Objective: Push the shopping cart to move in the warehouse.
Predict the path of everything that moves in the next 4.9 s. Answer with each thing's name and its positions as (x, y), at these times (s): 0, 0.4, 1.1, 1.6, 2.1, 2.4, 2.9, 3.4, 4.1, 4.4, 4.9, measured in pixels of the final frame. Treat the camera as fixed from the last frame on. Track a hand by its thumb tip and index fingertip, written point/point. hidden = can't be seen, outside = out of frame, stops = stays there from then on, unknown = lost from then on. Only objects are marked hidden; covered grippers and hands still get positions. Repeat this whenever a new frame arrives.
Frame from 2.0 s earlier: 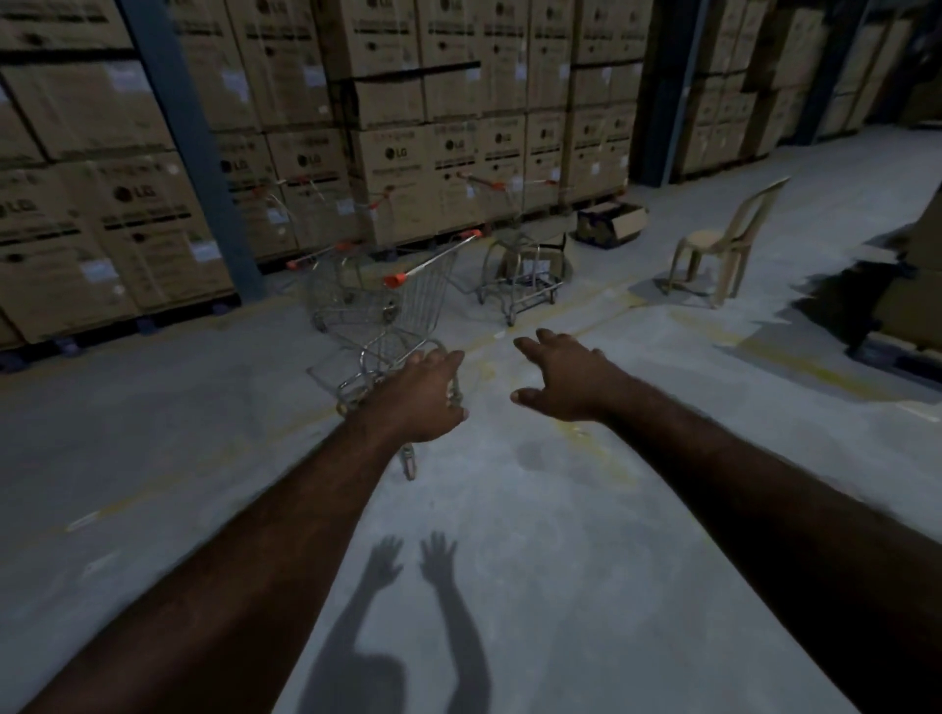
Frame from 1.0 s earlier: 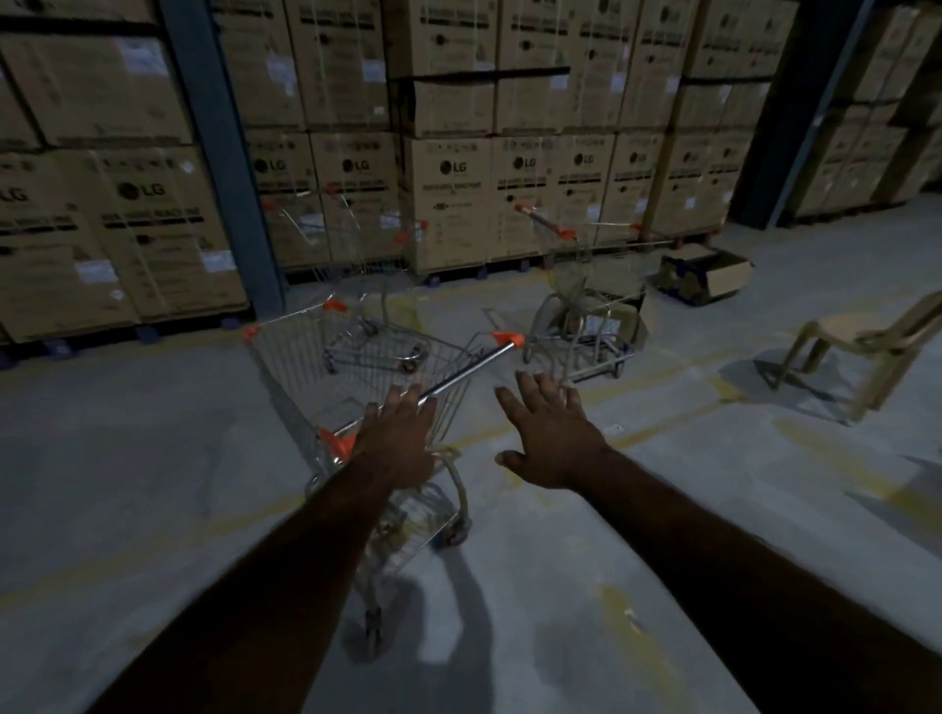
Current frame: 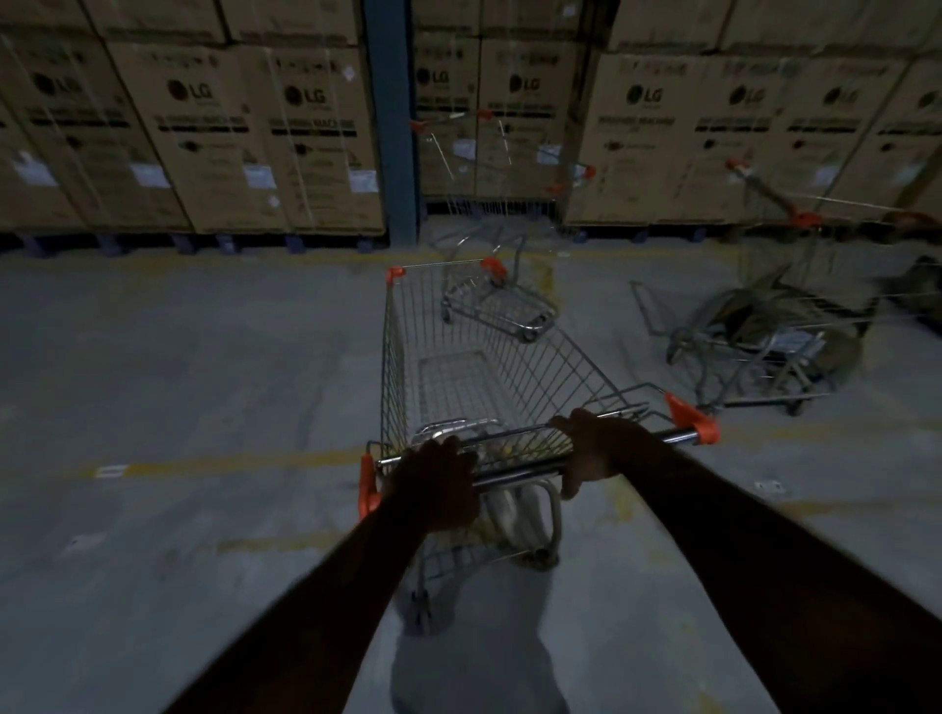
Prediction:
wire shopping cart with two orange front corners: (478, 390) (525, 401) (646, 509) outside outside outside hidden hidden hidden hidden hidden
left hand: (478, 491)/(473, 458) (453, 497)/(460, 462) (468, 542)/(523, 487) (470, 687)/(558, 637) outside outside outside unknown
right hand: (561, 496)/(552, 418) (532, 541)/(561, 462) (551, 661)/(632, 597) outside outside outside unknown

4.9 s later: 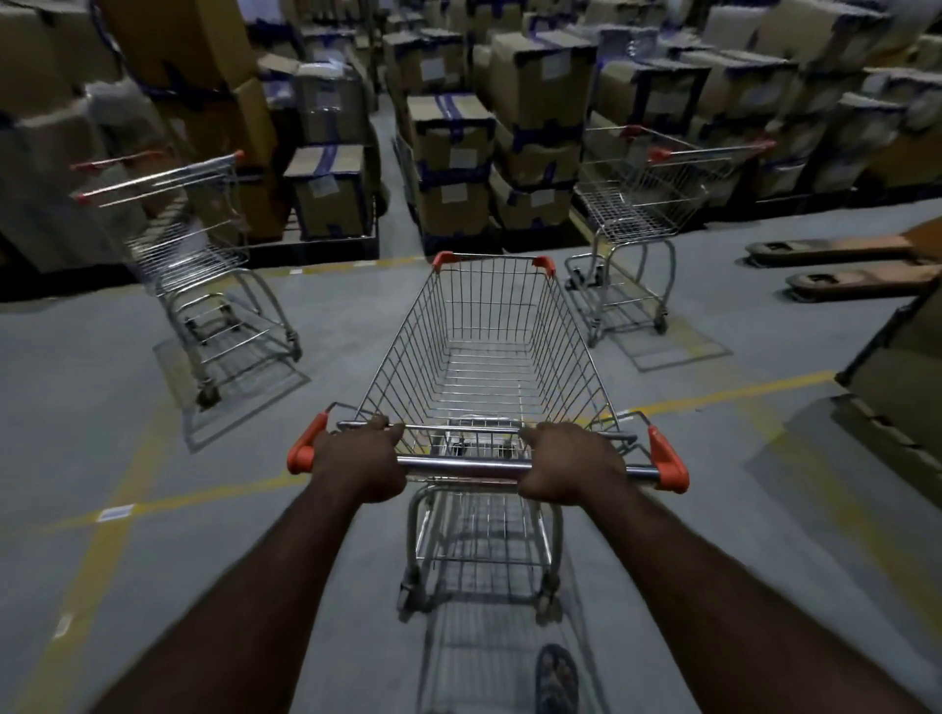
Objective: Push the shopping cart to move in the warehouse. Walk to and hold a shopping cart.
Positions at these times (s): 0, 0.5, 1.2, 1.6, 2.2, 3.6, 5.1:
wire shopping cart with two orange front corners: (486, 386) (569, 257) (570, 174) (561, 150) (556, 118) (544, 116) hidden
left hand: (404, 472)/(403, 417) (521, 335)/(503, 308) (561, 219)/(527, 226) (556, 184)/(536, 199) (544, 145)/(528, 164) (451, 146)/(434, 132) (128, 415)/outside
right hand: (523, 485)/(521, 443) (598, 336)/(603, 319) (612, 238)/(613, 226) (602, 205)/(600, 199) (580, 166)/(581, 165) (457, 142)/(444, 128) (72, 353)/outside

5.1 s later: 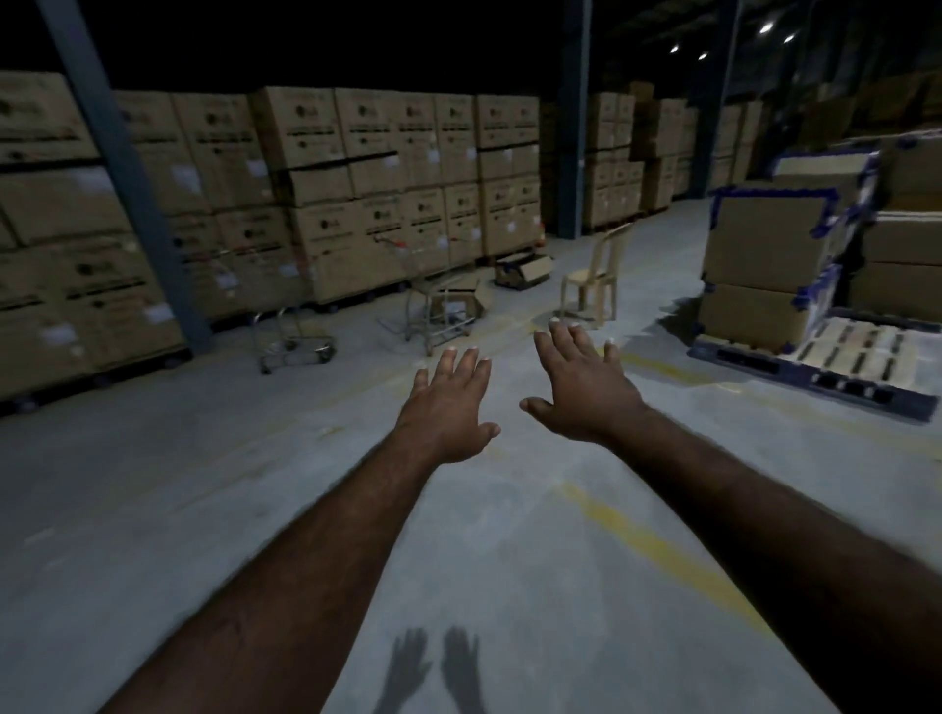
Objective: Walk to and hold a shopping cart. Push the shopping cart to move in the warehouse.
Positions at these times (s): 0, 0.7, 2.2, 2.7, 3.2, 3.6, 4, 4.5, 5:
wire shopping cart with one orange front corner: (437, 280) (437, 280) (437, 280) (437, 280) (437, 280) (442, 276) (447, 279) (447, 283) (465, 290)
left hand: (498, 421)/(483, 351) (400, 319)/(388, 287) (339, 248)/(337, 237) (347, 236)/(347, 227) (364, 234)/(365, 227) (378, 238)/(384, 234) (386, 244)/(394, 241) (383, 247)/(392, 244) (392, 250)/(404, 246)
right hand: (521, 395)/(541, 324) (417, 306)/(424, 269) (345, 243)/(349, 231) (353, 233)/(357, 223) (369, 234)/(375, 226) (388, 248)/(399, 243) (390, 248)/(401, 248) (385, 249)/(394, 251) (391, 253)/(405, 252)

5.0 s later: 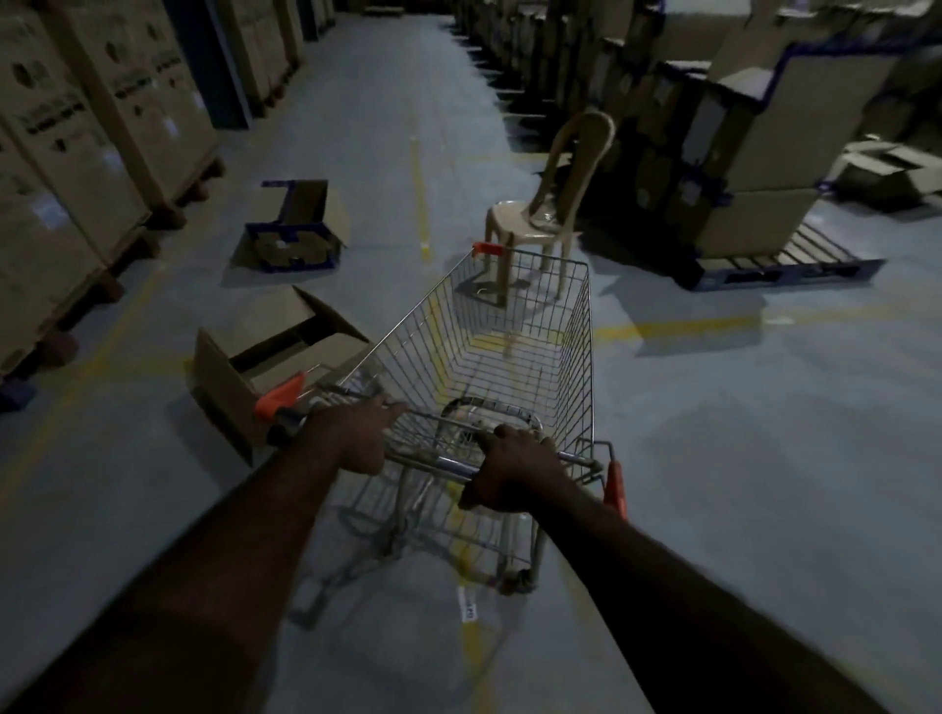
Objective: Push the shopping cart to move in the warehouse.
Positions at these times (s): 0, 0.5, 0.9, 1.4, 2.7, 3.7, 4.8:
wire shopping cart with one orange front corner: (493, 375) (627, 398) (746, 489) outside outside outside outside
left hand: (373, 460)/(405, 397) (492, 430)/(535, 382) (568, 457)/(635, 426) (775, 596)/(795, 586) outside outside outside
right hand: (456, 500)/(475, 435) (557, 489)/(604, 428) (617, 547)/(695, 507) outside outside outside outside

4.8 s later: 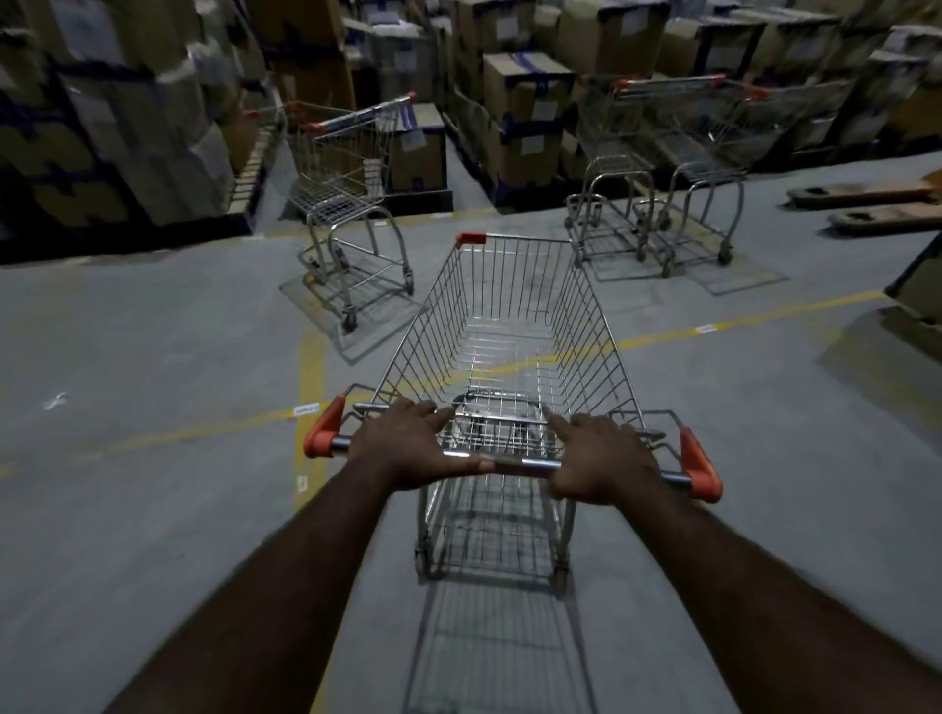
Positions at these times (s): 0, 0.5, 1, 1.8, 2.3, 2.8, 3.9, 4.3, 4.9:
wire shopping cart with one orange front corner: (503, 361) (493, 256) (480, 188) (465, 129) (463, 115) (461, 103) (455, 99) (458, 99) (448, 105)
left hand: (491, 463)/(452, 402) (484, 299)/(459, 278) (473, 207)/(453, 201) (459, 132)/(447, 135) (472, 112)/(454, 117) (484, 96)/(460, 106) (485, 86)/(460, 99) (480, 81)/(456, 97) (465, 93)/(447, 85)
right hand: (547, 489)/(547, 413) (525, 328)/(527, 288) (505, 229)/(506, 209) (483, 154)/(486, 140) (491, 129)/(488, 116) (499, 112)/(491, 100) (497, 94)/(483, 89) (496, 100)/(483, 94) (473, 88)/(461, 80)

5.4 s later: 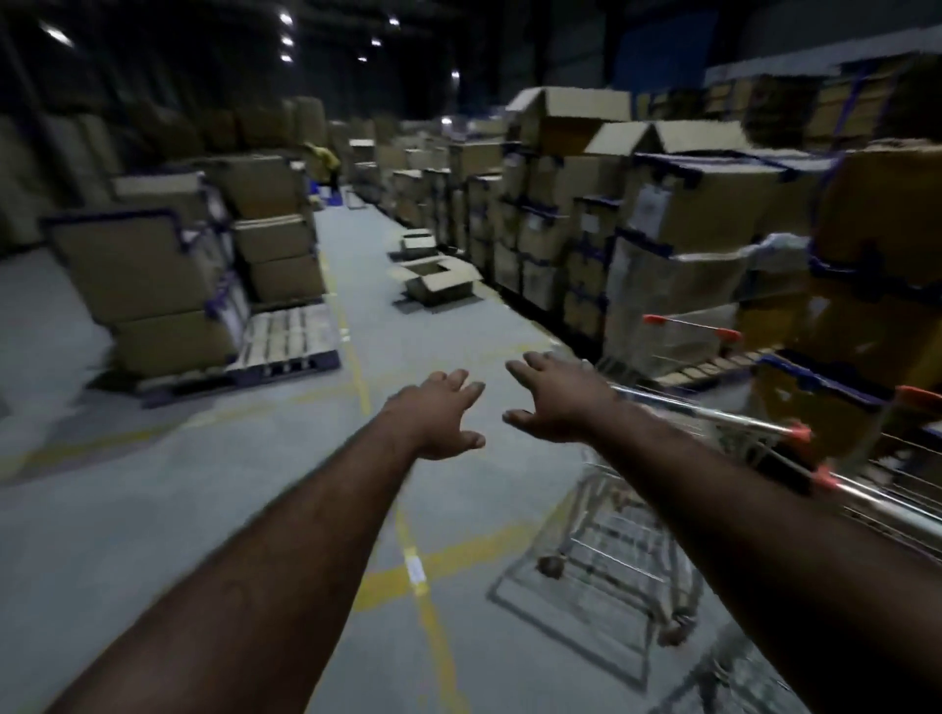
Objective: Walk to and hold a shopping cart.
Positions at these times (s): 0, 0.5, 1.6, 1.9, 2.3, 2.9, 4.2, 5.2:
left hand: (481, 435)/(479, 374) outside unknown
right hand: (502, 411)/(507, 358) (68, 466)/(69, 383) outside unknown

